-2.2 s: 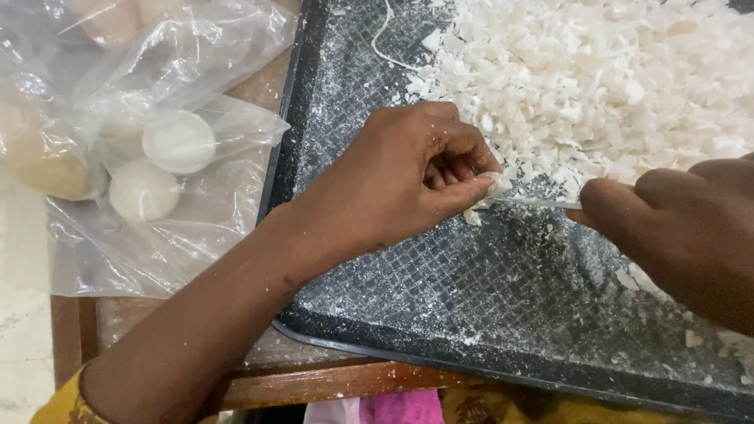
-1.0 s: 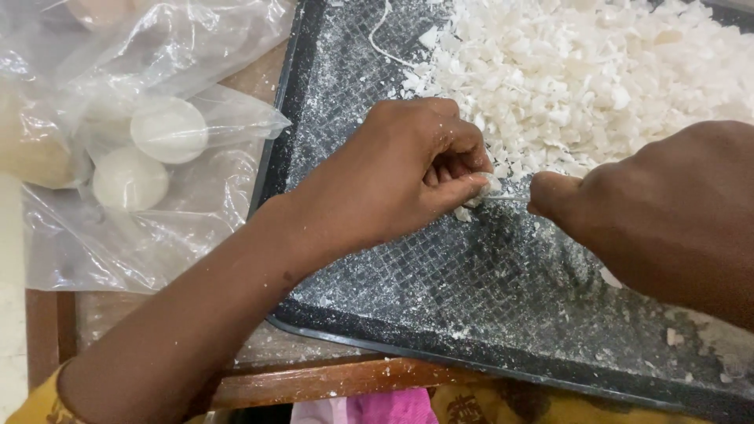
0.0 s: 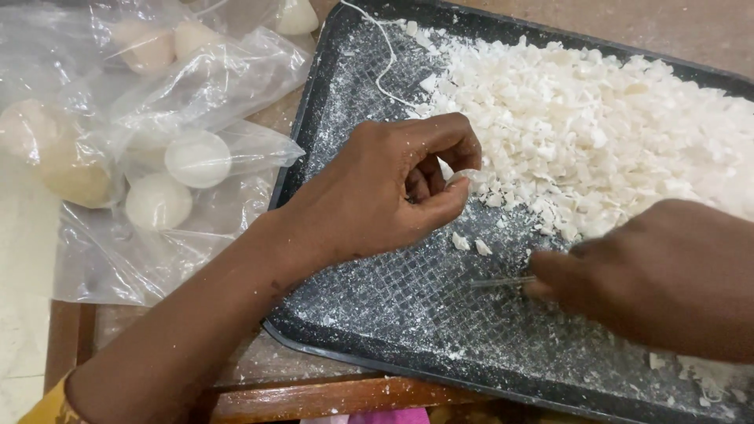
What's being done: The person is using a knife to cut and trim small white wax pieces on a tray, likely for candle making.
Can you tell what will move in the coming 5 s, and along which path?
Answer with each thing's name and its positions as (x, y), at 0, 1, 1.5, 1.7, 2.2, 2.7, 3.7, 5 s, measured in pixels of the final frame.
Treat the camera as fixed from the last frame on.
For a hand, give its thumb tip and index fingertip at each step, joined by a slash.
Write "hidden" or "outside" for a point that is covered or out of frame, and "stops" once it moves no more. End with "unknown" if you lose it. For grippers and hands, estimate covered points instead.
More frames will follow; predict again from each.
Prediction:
thin metal knife: (507, 281) (533, 212) (525, 235) (529, 229) (531, 239) (537, 242) (531, 254) (511, 243)
small white wax chunk: (465, 178) (470, 212) (468, 215) (471, 220) (477, 224) (480, 222) (475, 232) (480, 230)
left hand: (463, 185)/(469, 172) (456, 222)/(480, 195) (452, 228)/(480, 195) (460, 237)/(483, 200) (466, 241)/(482, 205) (472, 243)/(494, 208) (471, 250)/(483, 218) (467, 243)/(498, 212)
right hand: (557, 316)/(576, 295) (617, 242)/(559, 196) (623, 268)/(556, 224) (624, 280)/(569, 229) (606, 284)/(569, 242) (590, 276)/(595, 260) (590, 285)/(588, 265) (562, 271)/(566, 257)

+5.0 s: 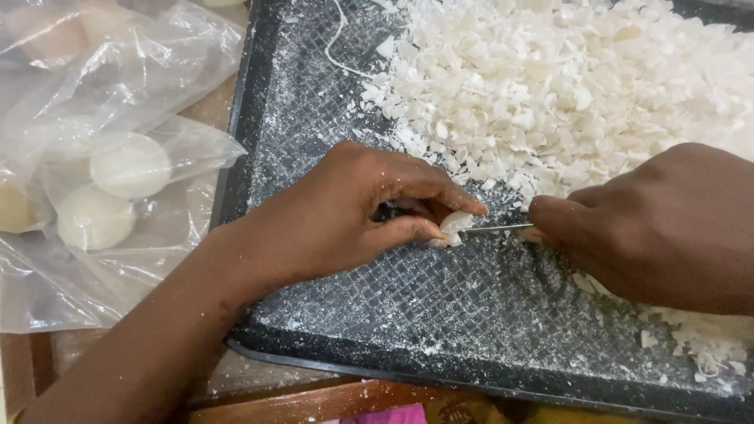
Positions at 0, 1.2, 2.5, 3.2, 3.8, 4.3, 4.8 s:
thin metal knife: (501, 227) (518, 241) (506, 239) (485, 240) (514, 278) (527, 237) (514, 200)
left hand: (442, 242)/(475, 206) (443, 237)/(482, 210) (444, 241)/(477, 219) (442, 246)/(458, 227) (435, 232)/(472, 215) (431, 215)/(469, 197) (444, 228)/(461, 223)
right hand: (554, 257)/(559, 240) (577, 277)/(584, 256) (565, 271)/(566, 245) (563, 268)/(533, 235) (578, 308)/(579, 284) (584, 278)/(601, 269) (570, 243)/(597, 240)

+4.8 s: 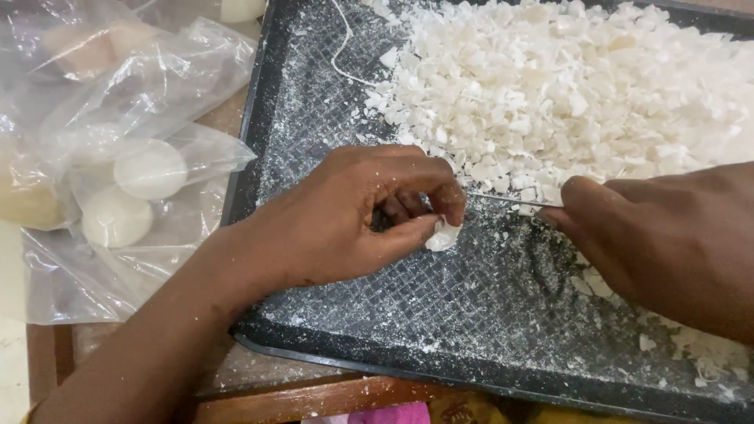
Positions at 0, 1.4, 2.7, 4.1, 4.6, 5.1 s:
thin metal knife: (514, 200) (517, 243) (513, 240) (480, 250) (470, 258) (480, 256)
small white wax chunk: (443, 236) (475, 231) (458, 228) (476, 239) (478, 238) (481, 233)
left hand: (436, 226)/(453, 221) (457, 238)/(496, 202) (447, 245)/(482, 215) (468, 256)/(487, 224) (473, 264)/(498, 226) (469, 249)/(495, 221)
right hand: (569, 244)/(598, 240) (556, 282)/(571, 258) (562, 270)/(577, 263) (549, 286)/(570, 232) (536, 289)/(548, 267) (559, 277)/(516, 243)

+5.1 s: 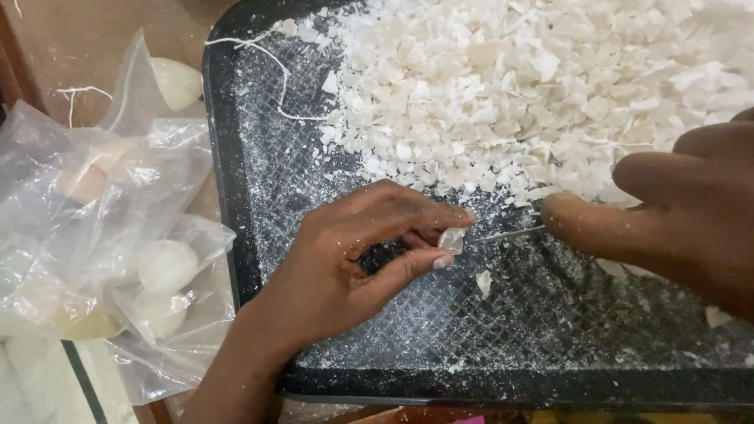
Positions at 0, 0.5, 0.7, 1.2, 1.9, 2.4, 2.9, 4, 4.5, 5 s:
thin metal knife: (518, 232) (542, 227) (543, 232) (547, 236) (545, 247) (516, 248) (553, 238) (552, 195) (553, 229) (540, 244)
small white wax chunk: (452, 240) (445, 245) (444, 246) (444, 253) (443, 256) (442, 257) (443, 244) (431, 244) (443, 248) (441, 248)
left hand: (444, 259)/(464, 225) (434, 261)/(464, 225) (434, 263)/(452, 232) (436, 271)/(446, 240) (438, 269)/(444, 239) (443, 276)/(444, 242) (430, 264)/(456, 231) (423, 261)/(435, 231) (433, 268)/(451, 231) (439, 264)/(442, 239)
right hand: (620, 238)/(559, 208) (579, 273)/(492, 244) (583, 293)/(477, 266) (608, 262)/(513, 244) (602, 269)/(528, 263) (565, 295)/(480, 272) (615, 259)/(528, 263) (631, 213)/(539, 233) (608, 258)/(529, 232) (595, 290)/(515, 261)

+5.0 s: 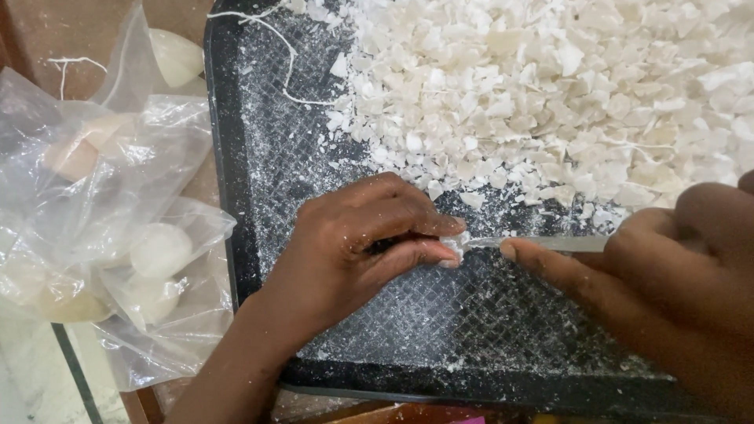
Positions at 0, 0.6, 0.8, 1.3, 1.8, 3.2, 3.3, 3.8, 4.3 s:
thin metal knife: (554, 244) (544, 248) (543, 247) (573, 221) (518, 240) (544, 233) (543, 238) (537, 241) (563, 288)
small white wax chunk: (455, 243) (457, 240) (457, 242) (458, 244) (459, 241) (451, 245) (452, 244) (460, 244) (409, 209)
left hand: (452, 259)/(456, 233) (456, 259)/(460, 229) (456, 262)/(461, 229) (461, 266)/(460, 234) (459, 264)/(468, 230) (450, 265)/(461, 230) (448, 267)/(461, 230) (454, 264)/(473, 227) (396, 215)/(420, 192)
right hand: (607, 294)/(526, 260) (587, 307)/(522, 255) (584, 315)/(518, 259) (611, 269)/(519, 229) (669, 204)/(578, 248) (610, 263)/(507, 254) (602, 283)/(513, 256) (596, 289)/(512, 261) (601, 313)/(502, 317)

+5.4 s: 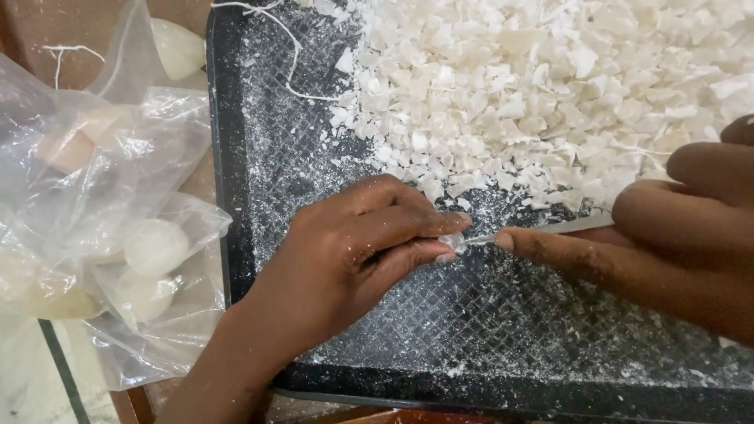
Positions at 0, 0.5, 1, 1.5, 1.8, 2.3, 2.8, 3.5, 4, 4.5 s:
thin metal knife: (558, 227) (571, 227) (559, 232) (567, 230) (558, 228) (551, 229) (554, 224) (570, 216) (572, 217) (556, 229)
small white wax chunk: (451, 243) (454, 242) (454, 241) (457, 243) (453, 246) (453, 248) (456, 247) (461, 229) (461, 236) (457, 242)
right hand: (629, 224)/(566, 209) (628, 216)/(582, 221) (650, 236)/(554, 240) (644, 243)/(573, 233) (617, 257)/(528, 238) (605, 266)/(504, 248) (604, 258)/(515, 245) (648, 223)/(589, 195) (638, 233)/(559, 218) (615, 272)/(509, 250)

